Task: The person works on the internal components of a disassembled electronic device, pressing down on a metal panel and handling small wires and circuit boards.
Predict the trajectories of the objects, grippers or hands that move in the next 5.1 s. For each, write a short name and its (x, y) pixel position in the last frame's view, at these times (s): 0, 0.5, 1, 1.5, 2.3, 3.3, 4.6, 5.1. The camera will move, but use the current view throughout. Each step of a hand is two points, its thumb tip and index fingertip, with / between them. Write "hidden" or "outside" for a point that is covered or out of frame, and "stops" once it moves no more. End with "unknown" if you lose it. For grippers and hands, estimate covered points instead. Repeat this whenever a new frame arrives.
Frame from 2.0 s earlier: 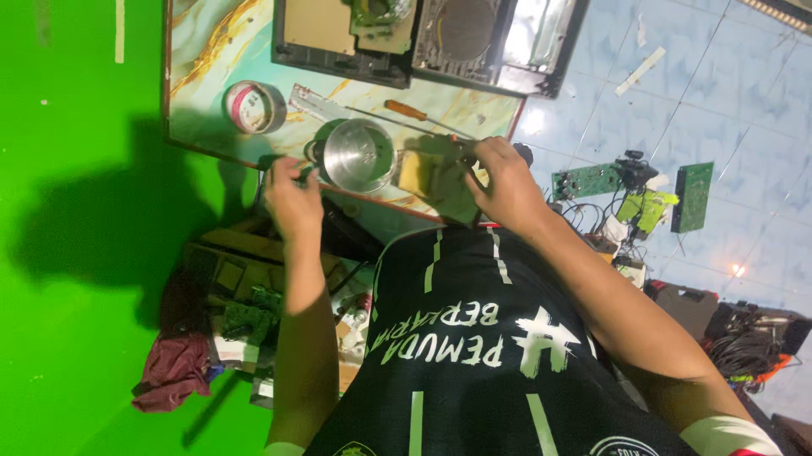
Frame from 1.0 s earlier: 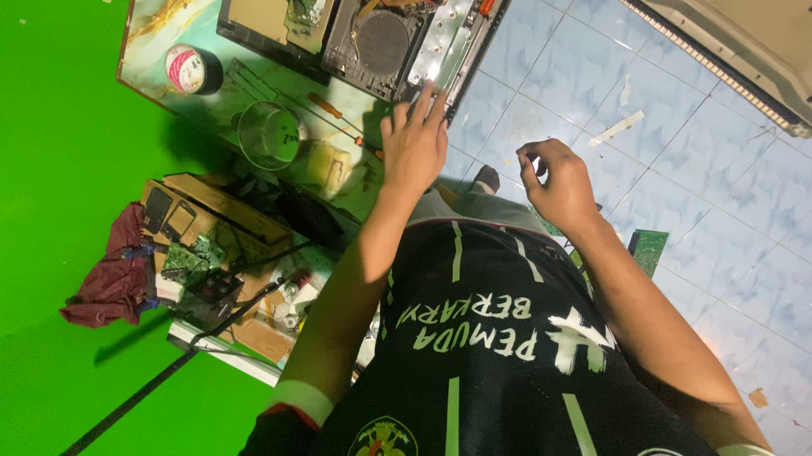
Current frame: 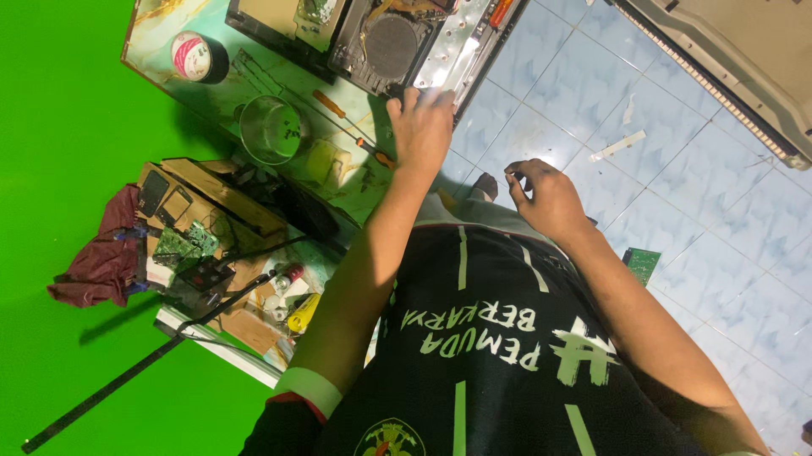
left hand: (451, 109)/(451, 98) (452, 117)/(452, 88) (451, 130)/(452, 104) (441, 121)/(439, 110) (431, 96)/(427, 101) (429, 86)/(415, 88) (436, 32)/(420, 26) (439, 37)/(432, 42)
right hand: (510, 181)/(509, 173) (508, 98)/(504, 78) (489, 83)/(485, 65) (482, 56)/(470, 56) (480, 29)/(473, 31) (469, 24)/(457, 15) unknown

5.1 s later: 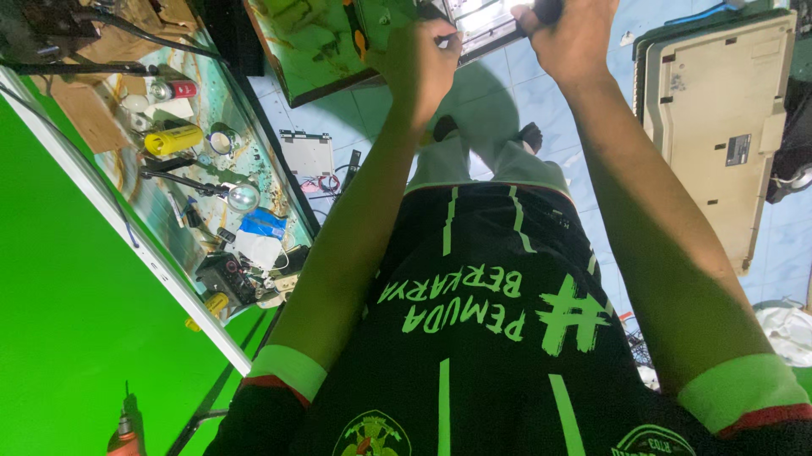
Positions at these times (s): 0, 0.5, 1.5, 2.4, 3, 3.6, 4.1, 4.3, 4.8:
left hand: (466, 23)/(457, 21) (450, 31)/(436, 29) (424, 114)/(420, 56) (447, 168)/(441, 167) (528, 29)/outside outside (511, 20)/outside (530, 13)/outside outside

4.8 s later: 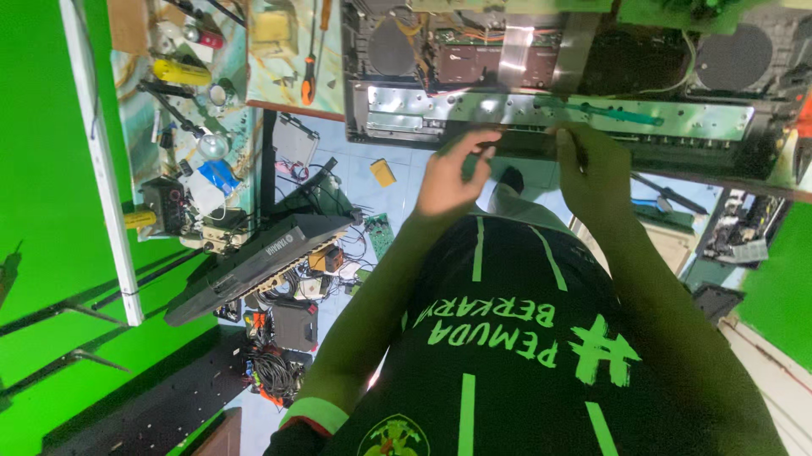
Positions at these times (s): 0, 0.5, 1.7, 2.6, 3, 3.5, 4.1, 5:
left hand: (490, 153)/(493, 136) (492, 165)/(490, 153) (670, 191)/(669, 179) (763, 143)/(763, 131) outside outside outside outside
right hand: (558, 137)/(554, 135) (562, 151)/(567, 146) (757, 236)/(774, 223) outside outside outside outside outside

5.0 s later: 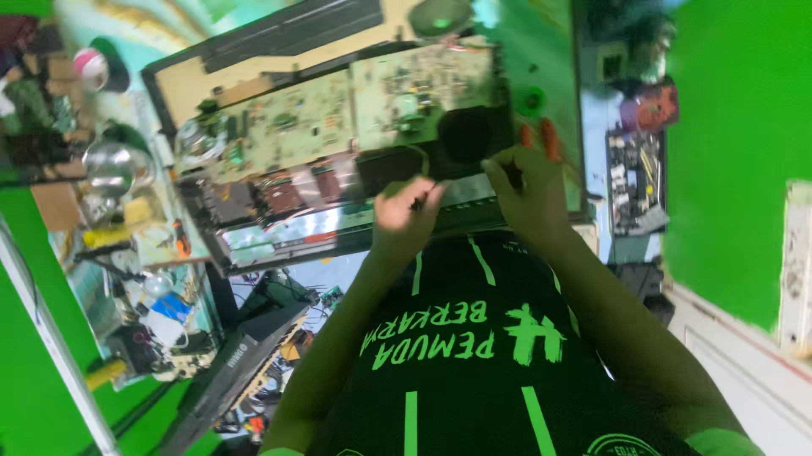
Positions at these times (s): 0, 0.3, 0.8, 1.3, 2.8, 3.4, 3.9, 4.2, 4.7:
left hand: (441, 182)/(437, 184) (293, 242)/(294, 242) (173, 322)/(181, 322) (152, 296)/(160, 294) (98, 211)/(84, 195) (79, 185)/(70, 174) (71, 130)/(76, 125) (94, 131)/(101, 127) (79, 131)/(90, 127)
right hand: (489, 162)/(493, 162) (346, 214)/(347, 209) (222, 273)/(232, 268) (197, 248)/(199, 243) (101, 207)/(88, 183) (76, 168)/(59, 140) (84, 160)/(76, 138) (88, 163)/(82, 140) (84, 146)/(81, 128)

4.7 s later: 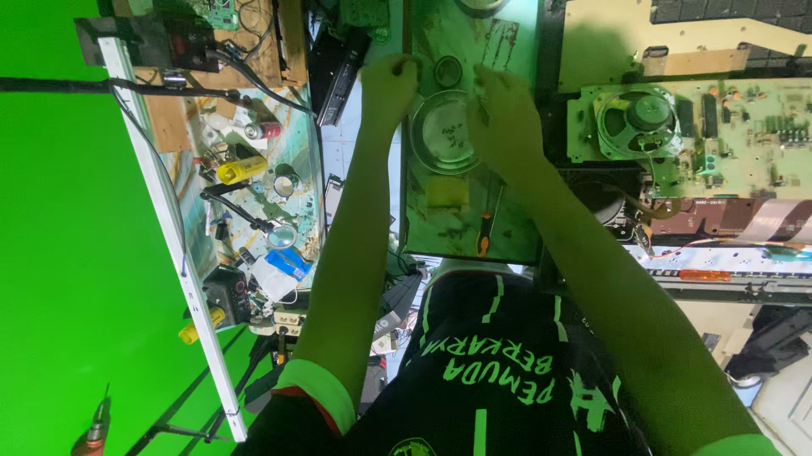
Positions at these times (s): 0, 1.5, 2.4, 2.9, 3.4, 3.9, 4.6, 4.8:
left hand: (411, 61)/(415, 57) (409, 58)/(410, 51) (432, 106)/(435, 66) (526, 116)/(537, 49) (620, 200)/(648, 134) (781, 249)/(806, 210) (776, 296)/(798, 264) (763, 300)/(779, 270)
right hand: (472, 98)/(478, 68) (446, 59)/(450, 52) (501, 133)/(490, 96) (615, 166)/(623, 105) (752, 222)/(792, 157) outside outside outside

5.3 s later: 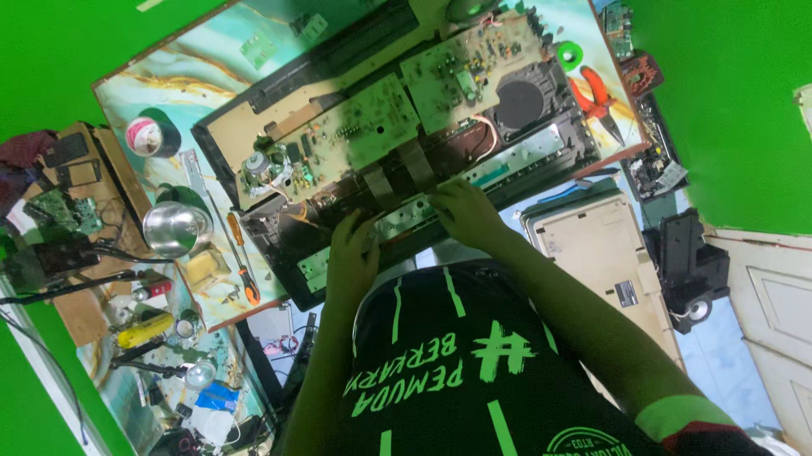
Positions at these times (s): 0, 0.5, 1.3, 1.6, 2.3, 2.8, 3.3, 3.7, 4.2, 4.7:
small translucent orange screwdriver: (399, 231) (399, 231) (399, 231) (399, 231) hidden hidden hidden (424, 219) (422, 234) (417, 237)
teal plastic brush: (486, 177) (486, 177) (486, 177) (486, 177) (486, 177) (454, 182) (457, 189) (471, 191) (467, 202) (461, 206)
left hand: (374, 242)/(371, 220) (340, 260)/(332, 239) (329, 308)/(326, 312) (342, 308)/(340, 308) (403, 246)/(398, 233) (402, 233)/(399, 225) (422, 232)/(416, 224) (423, 242)/(400, 224) (419, 244)/(412, 235) (414, 248)/(407, 239)
right hand: (440, 214)/(430, 198) (434, 220)/(428, 208) (413, 289)/(416, 289) (429, 292)/(433, 291) (475, 215)/(467, 205) (466, 186)/(464, 182) (482, 195)/(469, 188) (499, 188)/(491, 182) (490, 202)/(485, 195) (485, 208)/(479, 201)

